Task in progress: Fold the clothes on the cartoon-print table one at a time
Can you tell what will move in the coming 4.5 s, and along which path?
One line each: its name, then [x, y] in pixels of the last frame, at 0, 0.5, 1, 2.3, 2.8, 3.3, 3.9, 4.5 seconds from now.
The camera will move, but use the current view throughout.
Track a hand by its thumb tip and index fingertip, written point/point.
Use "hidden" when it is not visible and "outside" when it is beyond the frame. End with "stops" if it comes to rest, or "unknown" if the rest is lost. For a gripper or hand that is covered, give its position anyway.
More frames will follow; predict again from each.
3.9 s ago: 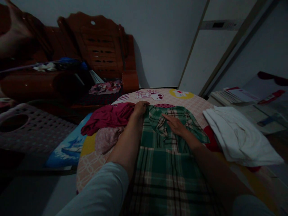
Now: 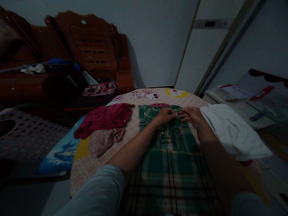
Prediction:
left hand: [176, 117]/[174, 118] [170, 121]/[174, 118] [188, 136]/[189, 132] [162, 115]/[165, 112] [159, 112]/[162, 108] [172, 131]/[170, 132] [166, 132]/[168, 131] [159, 155]/[155, 149]
right hand: [182, 109]/[183, 111] [187, 108]/[186, 109] [178, 107]/[178, 108] [177, 102]/[177, 101] [177, 117]/[175, 118] [176, 133]/[172, 125] [173, 133]/[171, 123] [180, 156]/[178, 148]

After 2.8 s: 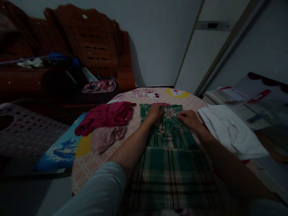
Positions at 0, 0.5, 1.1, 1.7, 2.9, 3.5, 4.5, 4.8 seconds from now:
green plaid shirt: [169, 148] [167, 148] [167, 148] [168, 149] [168, 149] [168, 150] [166, 132] [165, 126]
left hand: [160, 112]/[163, 107] [173, 131]/[171, 131] [168, 131]/[170, 130] [160, 154]/[157, 148] [156, 155]/[162, 151] [157, 161]/[166, 161] [155, 107]/[156, 106] [155, 101]/[156, 100]
right hand: [179, 117]/[176, 118] [176, 133]/[173, 125] [174, 133]/[172, 122] [181, 155]/[179, 147] [185, 157]/[179, 151] [189, 159]/[182, 156] [180, 109]/[174, 108] [176, 101]/[172, 100]

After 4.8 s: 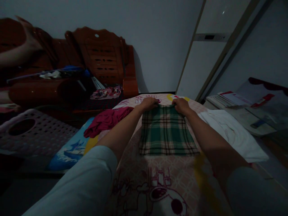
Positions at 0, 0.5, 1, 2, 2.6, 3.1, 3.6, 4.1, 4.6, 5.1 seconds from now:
left hand: [156, 106]/[157, 105] [159, 123]/[161, 118] [163, 128]/[163, 120] [154, 121]/[153, 114] [142, 119]/[141, 122] [145, 133]/[142, 134] [150, 138]/[144, 138] [149, 132]/[148, 132] [146, 141]/[144, 140] [139, 135]/[139, 131]
right hand: [176, 106]/[172, 106] [188, 114]/[185, 114] [185, 112]/[183, 112] [176, 117]/[173, 115] [178, 134]/[177, 127] [188, 143]/[186, 137] [188, 145]/[187, 138] [188, 145]/[186, 139] [189, 145]/[187, 138] [192, 149]/[186, 143]

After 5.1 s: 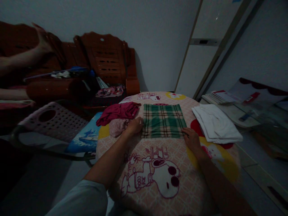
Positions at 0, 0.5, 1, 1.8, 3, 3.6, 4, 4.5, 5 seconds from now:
green plaid shirt: [164, 121] [164, 121] [162, 121] [164, 123] [164, 119] [165, 126] stops
left hand: [142, 124]/[142, 121] [143, 116]/[143, 113] [148, 111]/[150, 109] [145, 105]/[145, 104] [146, 104]/[148, 102] [139, 128]/[144, 130] [157, 121]/[159, 119] [159, 118]/[159, 119] [162, 127]/[163, 121]
right hand: [185, 135]/[181, 131] [187, 136]/[184, 137] [177, 125]/[174, 123] [172, 108]/[171, 109] [183, 107]/[180, 106] [188, 133]/[183, 132] [174, 126]/[172, 126] [170, 128]/[172, 129] [172, 129]/[173, 131]

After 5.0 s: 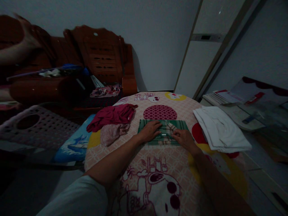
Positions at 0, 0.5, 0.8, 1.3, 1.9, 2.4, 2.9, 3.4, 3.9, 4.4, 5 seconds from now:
left hand: [161, 133]/[163, 125] [163, 134]/[165, 134] [163, 137]/[165, 136] [162, 134]/[163, 135] [164, 131]/[165, 132] [165, 133]/[168, 129] [152, 129]/[152, 118] [156, 133]/[157, 133] [158, 139]/[160, 137] [158, 137]/[160, 136] [161, 135]/[162, 135]
right hand: [172, 135]/[173, 137] [177, 131]/[176, 131] [176, 134]/[175, 135] [175, 135]/[175, 135] [175, 134]/[177, 138] [174, 136]/[174, 138] [175, 138]/[174, 138] [175, 138]/[173, 138] [170, 137]/[170, 136] stops

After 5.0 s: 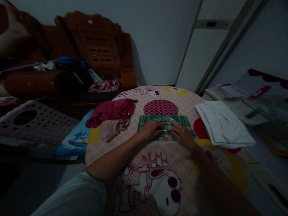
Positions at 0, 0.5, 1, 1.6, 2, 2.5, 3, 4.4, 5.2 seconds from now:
left hand: [161, 130]/[162, 130] [160, 128]/[161, 129] [160, 128]/[161, 129] [160, 127]/[162, 128] [159, 127]/[162, 128] [158, 128]/[162, 128] [158, 131]/[162, 132] [144, 113]/[145, 111] [144, 116]/[143, 115]
right hand: [172, 131]/[170, 134] [172, 129]/[172, 134] [171, 129]/[172, 134] [172, 129]/[172, 133] [172, 130]/[171, 133] [174, 131]/[170, 132] [173, 133]/[170, 132] [189, 122]/[187, 120] [185, 123]/[185, 119]

